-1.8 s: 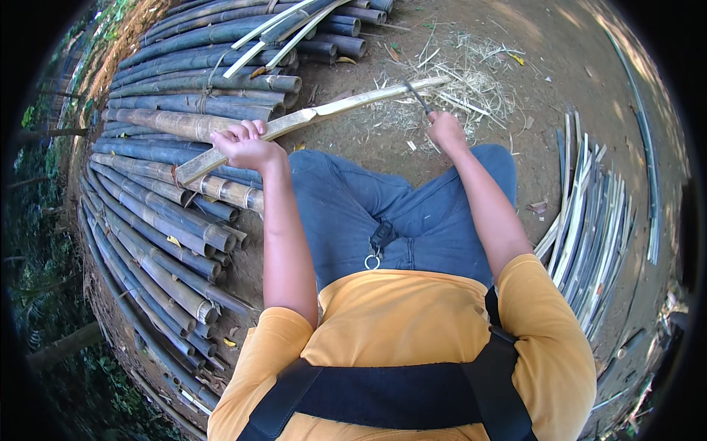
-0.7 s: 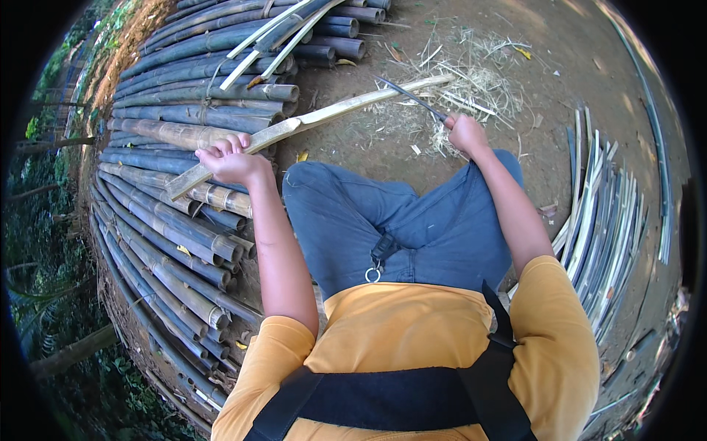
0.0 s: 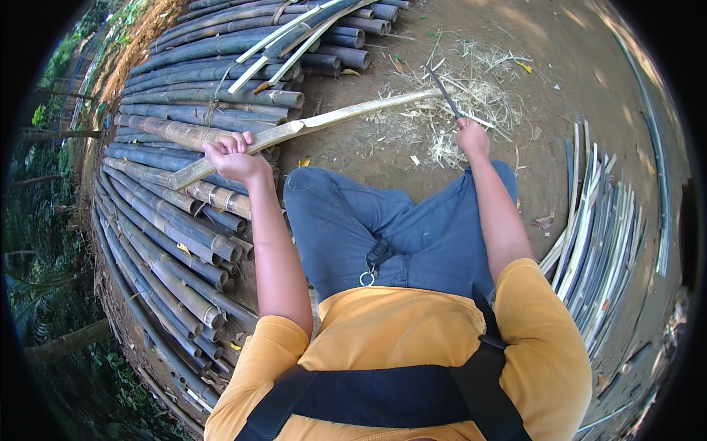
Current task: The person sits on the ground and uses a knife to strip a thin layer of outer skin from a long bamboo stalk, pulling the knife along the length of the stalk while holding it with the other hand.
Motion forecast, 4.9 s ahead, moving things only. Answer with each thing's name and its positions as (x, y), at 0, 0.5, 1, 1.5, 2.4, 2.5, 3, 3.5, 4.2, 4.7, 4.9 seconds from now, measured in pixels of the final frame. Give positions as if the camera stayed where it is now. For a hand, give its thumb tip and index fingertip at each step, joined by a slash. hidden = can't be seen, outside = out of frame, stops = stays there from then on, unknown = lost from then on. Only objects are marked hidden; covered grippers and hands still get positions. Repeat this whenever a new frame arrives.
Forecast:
long split bamboo strip: (312, 122) (297, 102) (303, 93) (303, 101) (295, 99) (298, 97) (294, 93) (300, 100) hidden (489, 41) (429, 65)
knife with reddish wooden handle: (452, 105) (438, 102) (509, 114) (497, 136) (453, 138) (447, 141) (409, 186) (404, 195) stops
left hand: (200, 147)/(224, 152) (197, 105)/(222, 109) (211, 86)/(233, 87) (231, 104)/(230, 103) (226, 95)/(224, 92) (228, 92)/(226, 89) (225, 88)/(222, 84) (236, 96)/(234, 93) (375, 140)/(377, 135) (350, 114)/(349, 99) (334, 111)/(327, 98)
right hand: (462, 122)/(465, 126) (456, 122)/(460, 124) (519, 131)/(525, 135) (509, 147)/(519, 153) (460, 151)/(463, 150) (452, 156)/(454, 155) (405, 206)/(415, 199) (374, 93)/(368, 76) unknown

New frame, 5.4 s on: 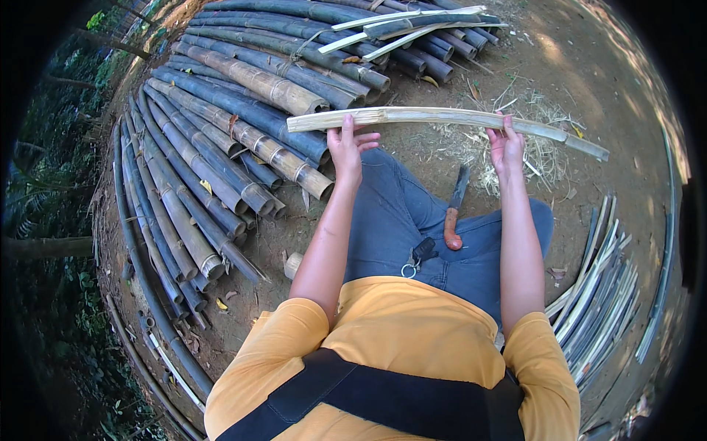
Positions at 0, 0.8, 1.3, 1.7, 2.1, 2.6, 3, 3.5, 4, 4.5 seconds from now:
long split bamboo strip: (455, 116) (457, 121) (457, 120) (455, 122) (430, 106) (424, 103) (420, 101) (401, 96) (396, 100) (397, 101)
knife with reddish wooden handle: (454, 205) (454, 205) (454, 205) (454, 205) (454, 205) (454, 205) (457, 203) (494, 187) (493, 149) (469, 133)
left hand: (345, 114)/(355, 120) (353, 110)/(364, 116) (360, 104)/(372, 115) (374, 115)/(373, 118) (351, 91)/(363, 94) (338, 87)/(363, 90) (352, 83)/(364, 89) (316, 64)/(327, 73) (310, 72)/(331, 88) (323, 75)/(343, 88)
right hand: (508, 117)/(505, 115) (514, 128)/(512, 125) (511, 129)/(510, 127) (509, 130)/(505, 128) (483, 110)/(474, 110) (454, 154)/(468, 156) (438, 222)/(462, 205) (490, 189)/(492, 196) (491, 172)/(499, 173) (480, 164)/(482, 165)

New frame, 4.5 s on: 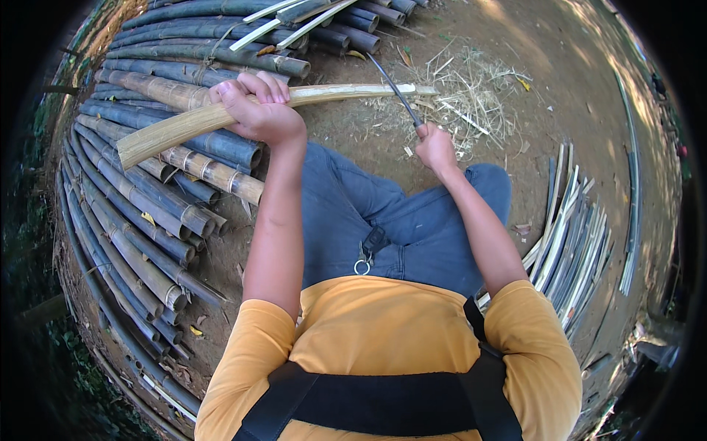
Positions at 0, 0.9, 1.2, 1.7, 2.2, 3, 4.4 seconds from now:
long split bamboo strip: (309, 94) (303, 92) (320, 94) (335, 93) (322, 94) (293, 100) (282, 97)
knife with reddish wooden handle: (405, 105) (401, 110) (395, 104) (422, 109) (416, 115) (405, 108) (416, 111)
left hand: (217, 86)/(245, 94) (214, 88)/(228, 92) (208, 98)/(232, 106) (206, 92)/(232, 101) (194, 97)/(214, 110) (206, 103)/(220, 106) (181, 100)/(194, 101)

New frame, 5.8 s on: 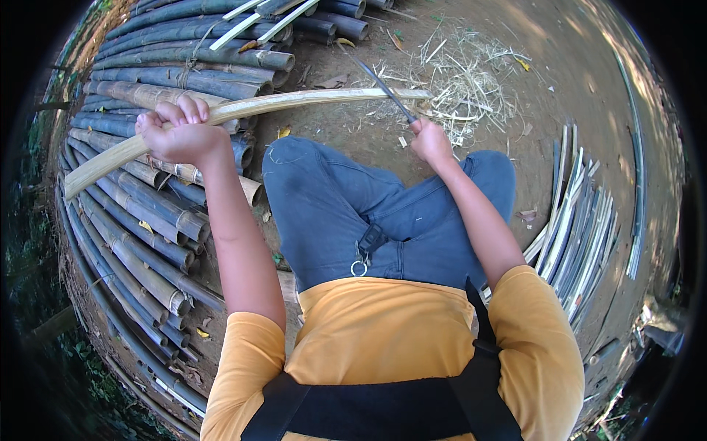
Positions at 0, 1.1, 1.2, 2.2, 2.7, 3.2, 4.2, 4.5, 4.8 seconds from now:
long split bamboo strip: (265, 104) (258, 105) (257, 104) (254, 100) (261, 80) (294, 44) (296, 55) stops
knife with reddish wooden handle: (395, 100) (375, 106) (374, 107) (410, 98) (438, 93) (477, 112) (443, 106) (400, 94) (423, 96)
left hand: (142, 115)/(170, 122) (141, 116)/(168, 117) (140, 117)/(167, 118) (142, 106)/(173, 106) (126, 103)/(172, 64) (142, 18)/(190, 22) (165, 29)/(194, 41) (157, 29)/(188, 37) (148, 46)/(177, 52)
right hand: (416, 131)/(420, 131) (406, 135)/(407, 138) (402, 137)/(404, 140) (435, 122)/(434, 124) (449, 125)/(455, 128) (457, 136)/(462, 138) (450, 126)/(451, 135) (420, 138)/(424, 139) (433, 120)/(435, 130)

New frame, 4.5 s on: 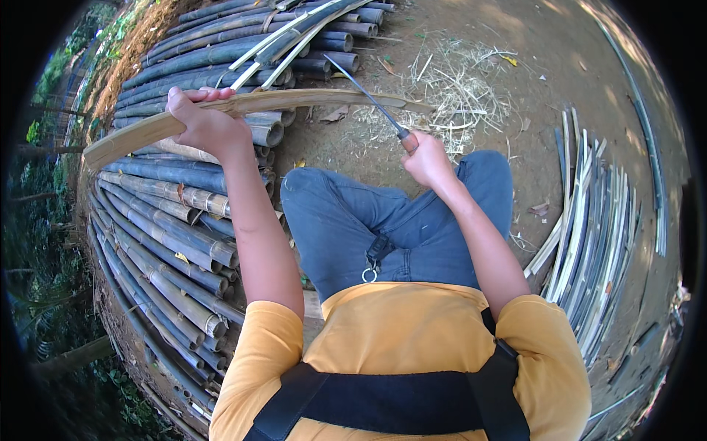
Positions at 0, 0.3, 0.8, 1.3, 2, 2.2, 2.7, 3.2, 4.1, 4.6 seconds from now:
long split bamboo strip: (276, 99) (280, 102) (267, 113) (267, 110) (265, 99) (271, 100) (273, 113) (266, 121) (268, 112) (274, 109)
knife with reddish wooden handle: (386, 115) (410, 112) (398, 111) (370, 113) (377, 103) (401, 108) (399, 115) (346, 117) (378, 115) (354, 113)
left hand: (174, 95)/(198, 99) (170, 106)/(192, 109) (174, 117)/(200, 120) (179, 111)/(201, 116) (186, 85)/(219, 92) (184, 90)/(217, 101) (183, 108)/(210, 117) (183, 122)/(205, 129) (190, 104)/(219, 113) (177, 108)/(199, 116)
right hand: (410, 150)/(415, 151) (423, 132)/(427, 142) (420, 151)/(427, 149) (409, 142)/(407, 144) (411, 152)/(422, 143) (421, 148)/(430, 141) (423, 151)/(429, 149) (382, 150)/(385, 152) (404, 165)/(408, 160) (388, 154)/(386, 152)

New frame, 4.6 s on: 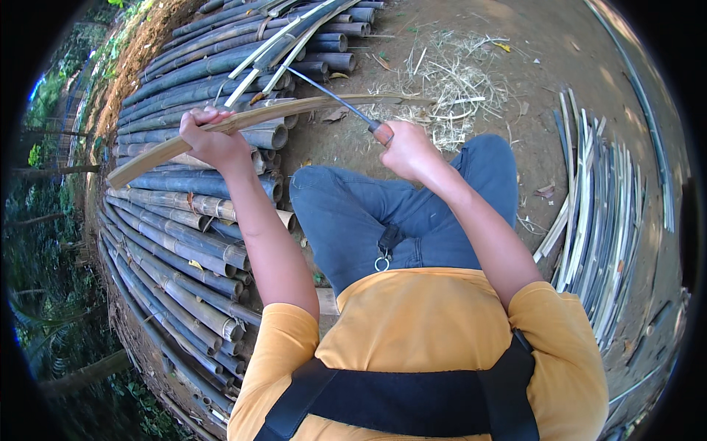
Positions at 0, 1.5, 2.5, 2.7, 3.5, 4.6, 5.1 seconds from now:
long split bamboo strip: (276, 110) (272, 113) (273, 118) (278, 113) (276, 109) (283, 35) (276, 40)
knife with reddish wooden handle: (353, 109) (370, 106) (383, 109) (415, 110) (416, 103) (404, 113) (401, 113)
left hand: (184, 116)/(205, 122) (183, 118)/(206, 123) (179, 134)/(198, 139) (179, 126)/(200, 131) (176, 121)/(194, 125) outside/(181, 2) (279, 30)/(238, 25)
right hand: (389, 146)/(388, 144) (402, 136)/(403, 137) (405, 129)/(411, 136) (427, 128)/(430, 133) (423, 119)/(430, 123) (411, 133)/(415, 134) (406, 129)/(409, 132)

